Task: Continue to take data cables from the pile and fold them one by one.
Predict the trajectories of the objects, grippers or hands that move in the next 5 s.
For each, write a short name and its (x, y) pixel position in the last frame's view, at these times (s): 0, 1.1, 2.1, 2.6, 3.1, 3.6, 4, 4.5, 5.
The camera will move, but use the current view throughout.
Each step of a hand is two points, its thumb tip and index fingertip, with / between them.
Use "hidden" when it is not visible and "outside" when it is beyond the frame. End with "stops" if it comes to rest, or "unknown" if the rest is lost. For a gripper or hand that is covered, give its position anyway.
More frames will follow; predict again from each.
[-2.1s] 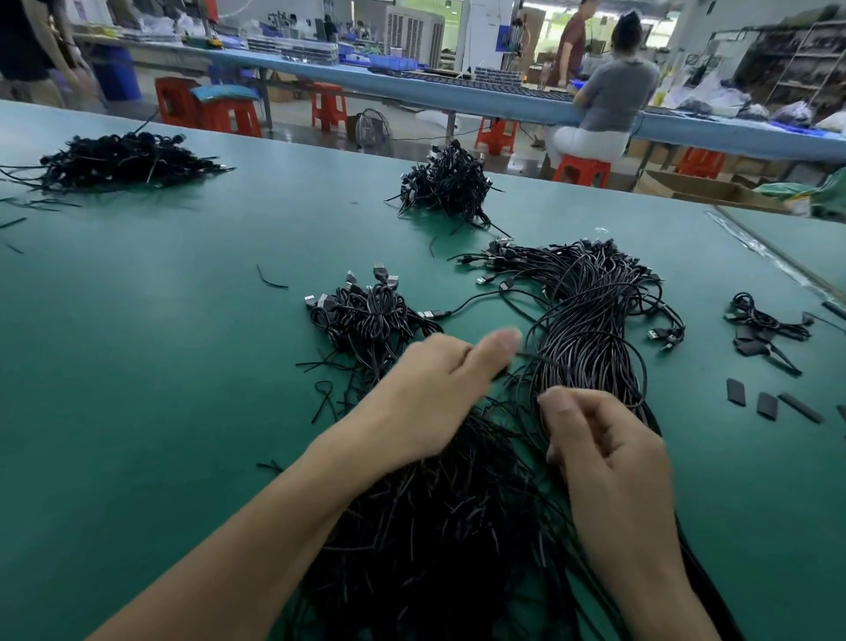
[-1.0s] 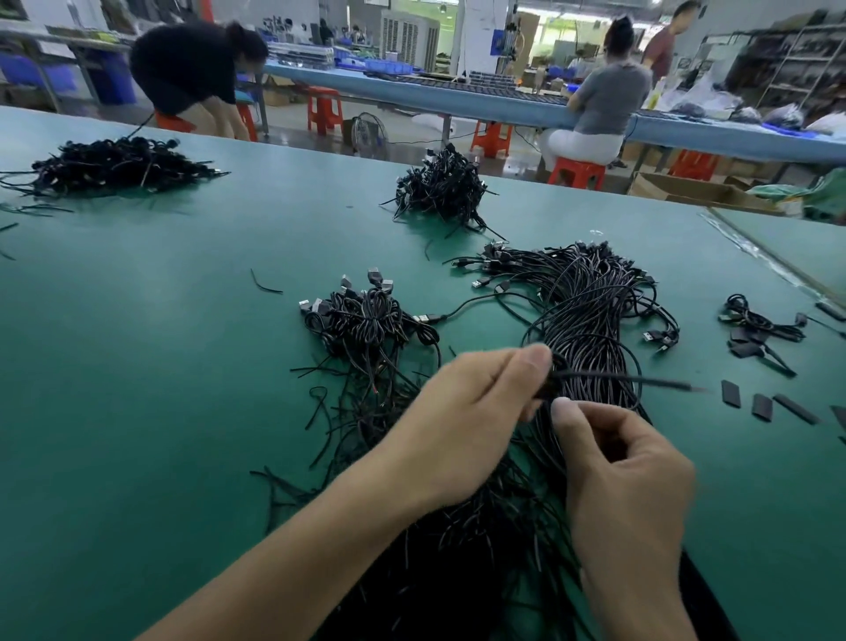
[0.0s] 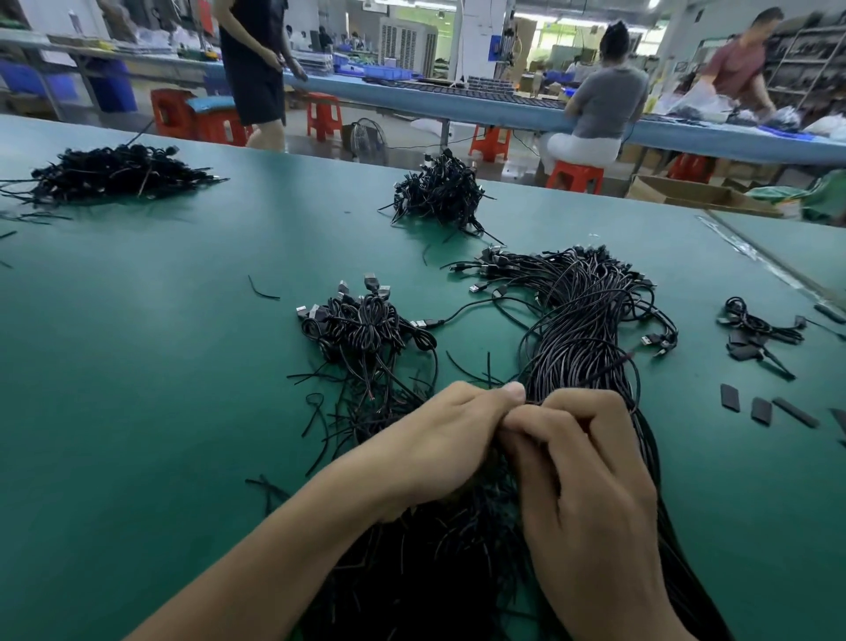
black USB data cable: (509, 430) (491, 433) (544, 397) (576, 395) (551, 387) (549, 413) (580, 398) (532, 390) (518, 440)
left hand: (523, 374)/(498, 447) (492, 503)/(473, 497) (537, 396)/(541, 428) (554, 398)/(575, 377) (570, 411)/(549, 404) (498, 420)/(558, 428) (522, 425)/(542, 377) (544, 413)/(570, 386) (518, 441)/(567, 443)
right hand: (521, 419)/(508, 419) (494, 438)/(480, 456) (555, 411)/(555, 406) (570, 413)/(593, 409) (539, 422)/(564, 428) (569, 413)/(596, 427) (579, 413)/(615, 426) (541, 423)/(573, 435) (558, 410)/(584, 435)

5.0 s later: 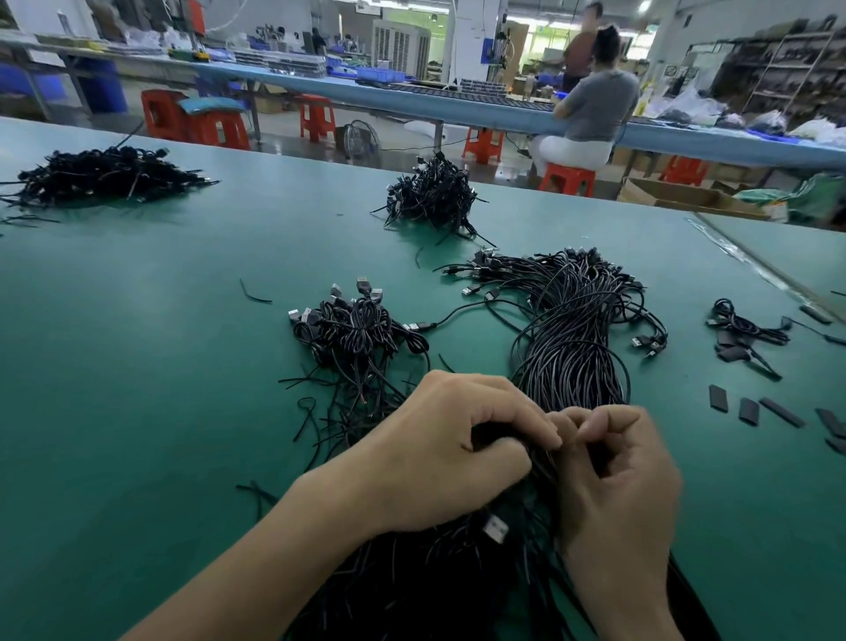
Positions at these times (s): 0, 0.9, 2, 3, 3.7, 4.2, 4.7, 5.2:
black USB data cable: (509, 443) (560, 401) (337, 312) hidden hidden hidden hidden hidden
black USB data cable: hidden hidden hidden (509, 389) (480, 409) (441, 383) (468, 375) (499, 335)
left hand: (509, 444)/(557, 446) (555, 387)/(520, 457) (336, 312)/(348, 313) (467, 385)/(478, 348) (485, 388)/(477, 398) (404, 266)/(383, 332) (457, 323)/(451, 333) (472, 362)/(422, 403)
right hand: (548, 413)/(574, 438) (580, 411)/(591, 436) (559, 427)/(549, 406) (511, 388)/(502, 402) (499, 423)/(489, 444) (514, 422)/(513, 444) (469, 410)/(451, 429) (635, 372)/(598, 384)

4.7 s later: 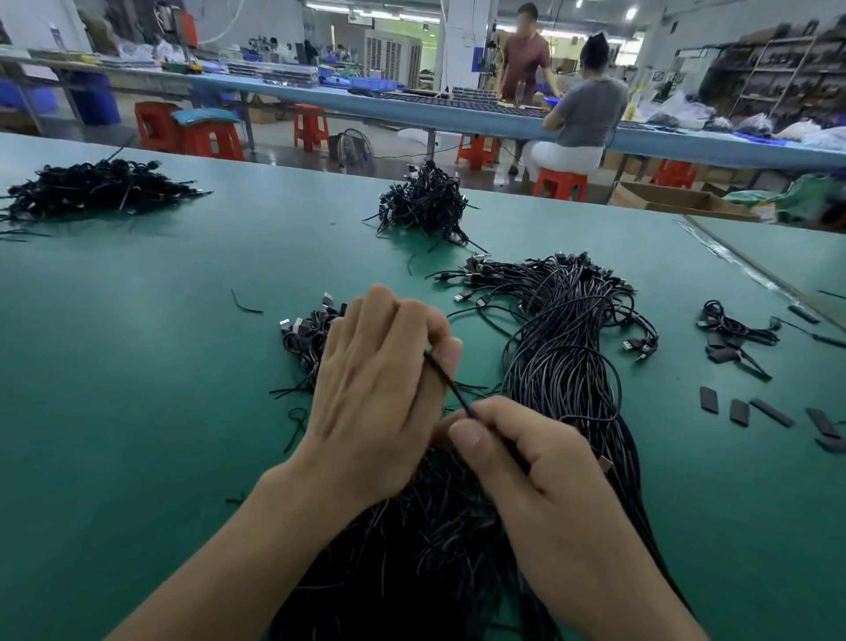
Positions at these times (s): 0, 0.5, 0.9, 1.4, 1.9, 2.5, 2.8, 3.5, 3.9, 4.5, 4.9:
black USB data cable: (452, 385) (485, 343) (444, 352) (418, 365) (461, 434) (467, 377) (459, 490) (379, 336) (436, 368) (435, 410) (460, 433)
left hand: (441, 332)/(436, 342) (458, 370)/(410, 412) (460, 295)/(466, 397) (441, 330)/(481, 332) (502, 368)/(449, 472) (507, 367)/(523, 407) (498, 413)/(445, 488) (388, 302)/(344, 347) (433, 331)/(402, 395) (484, 334)/(526, 407) (486, 365)/(508, 415)
right hand: (451, 419)/(435, 439) (620, 378)/(584, 390) (483, 421)/(472, 429) (427, 474)/(422, 479) (508, 417)/(498, 430) (462, 456)/(449, 441) (445, 482)/(456, 479) (532, 429)/(518, 481) (486, 439)/(551, 350) (472, 432)/(444, 451) (473, 442)/(470, 467)

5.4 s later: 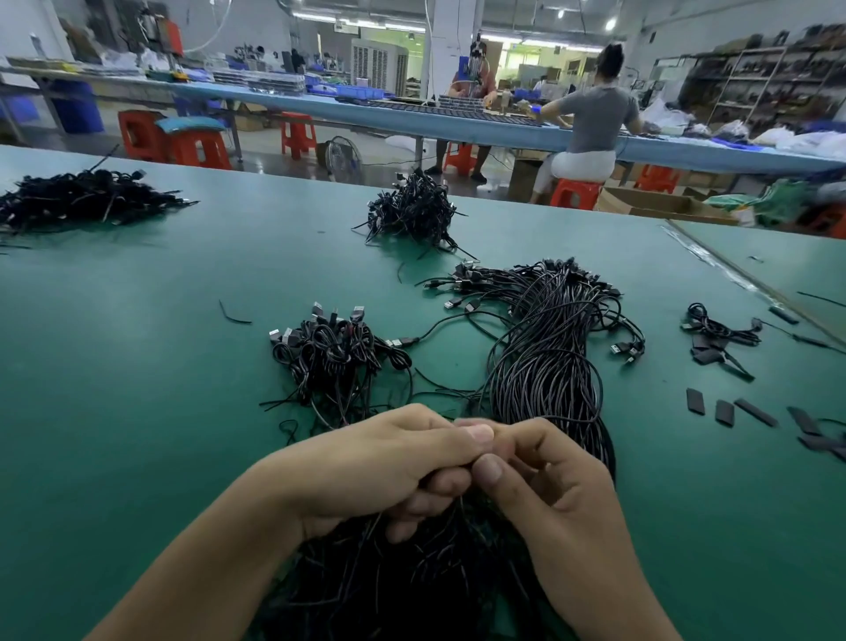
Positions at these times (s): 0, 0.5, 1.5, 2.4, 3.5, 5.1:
black USB data cable: (469, 469) (477, 449) (450, 394) (416, 359) (532, 467) (478, 460)
left hand: (498, 420)/(445, 493) (496, 403)/(450, 464) (453, 353)/(425, 426) (406, 325)/(398, 409) (542, 425)/(528, 501) (517, 386)/(497, 489)
right hand: (465, 470)/(483, 471) (478, 457)/(486, 457) (439, 489)/(473, 454) (383, 524)/(388, 502) (566, 420)/(548, 446) (476, 443)/(460, 438)

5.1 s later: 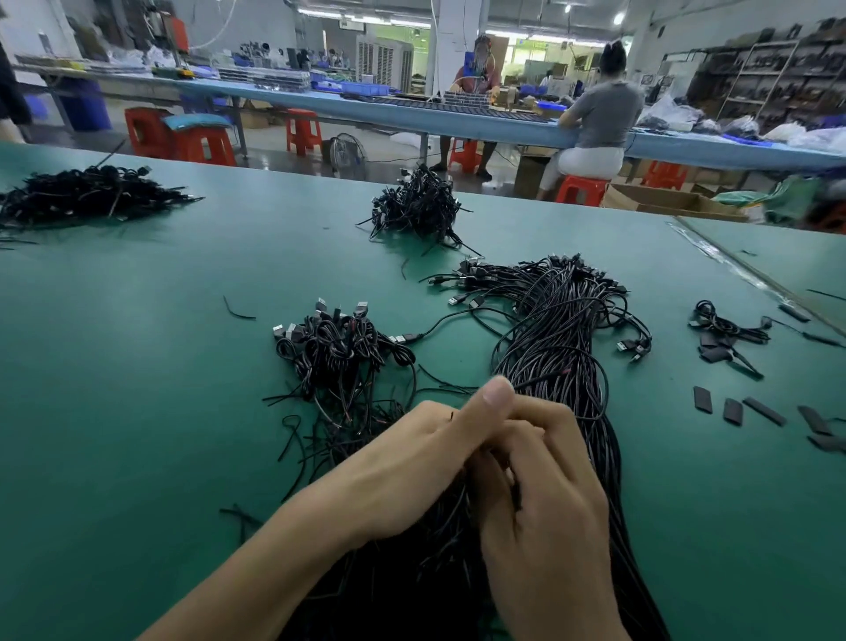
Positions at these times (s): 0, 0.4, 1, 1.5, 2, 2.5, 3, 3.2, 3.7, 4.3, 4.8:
black USB data cable: (482, 456) (454, 447) (450, 471) (465, 454) (503, 401) (518, 441) (519, 409) (499, 430) (514, 434) (537, 410) (503, 406)
left hand: (523, 381)/(501, 486) (479, 545)/(482, 519) (445, 469)/(446, 485) (480, 483)/(480, 483) (516, 414)/(530, 403) (487, 424)/(549, 427) (495, 420)/(479, 413) (480, 412)/(498, 419) (499, 451)/(534, 397) (517, 432)/(529, 443) (530, 404)/(504, 444)
right hand: (480, 439)/(464, 434) (460, 440)/(448, 441) (456, 448)/(437, 448) (472, 439)/(487, 442) (517, 423)/(543, 444) (530, 432)/(566, 442) (513, 439)/(545, 446) (500, 438)/(539, 456) (507, 434)/(559, 460) (533, 422)/(585, 458) (485, 445)/(533, 466)

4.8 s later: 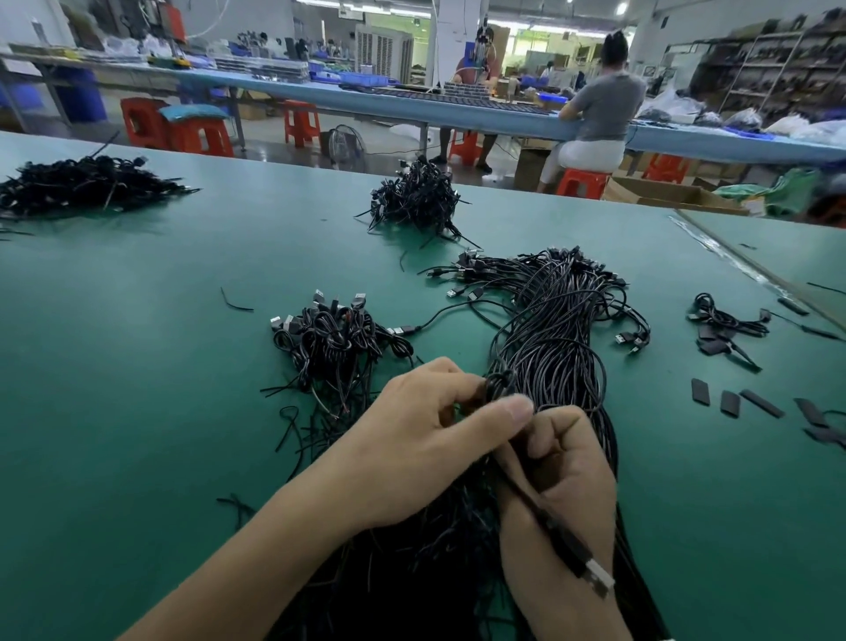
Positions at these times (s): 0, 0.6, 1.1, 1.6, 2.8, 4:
black USB data cable: (500, 397) (504, 419) (516, 452) (546, 402) (313, 289) (307, 358)
thin black twist tie: hidden hidden (477, 399) (529, 429) hidden hidden
left hand: (526, 393)/(501, 434) (506, 436)/(537, 403) (532, 384)/(540, 432) (576, 552)/(550, 430) (331, 289)/(330, 316) (423, 429)/(461, 360)
right hand: (482, 436)/(530, 455) (507, 425)/(552, 439) (532, 410)/(580, 452) (546, 410)/(591, 450) (527, 449)/(523, 402) (422, 436)/(389, 421)

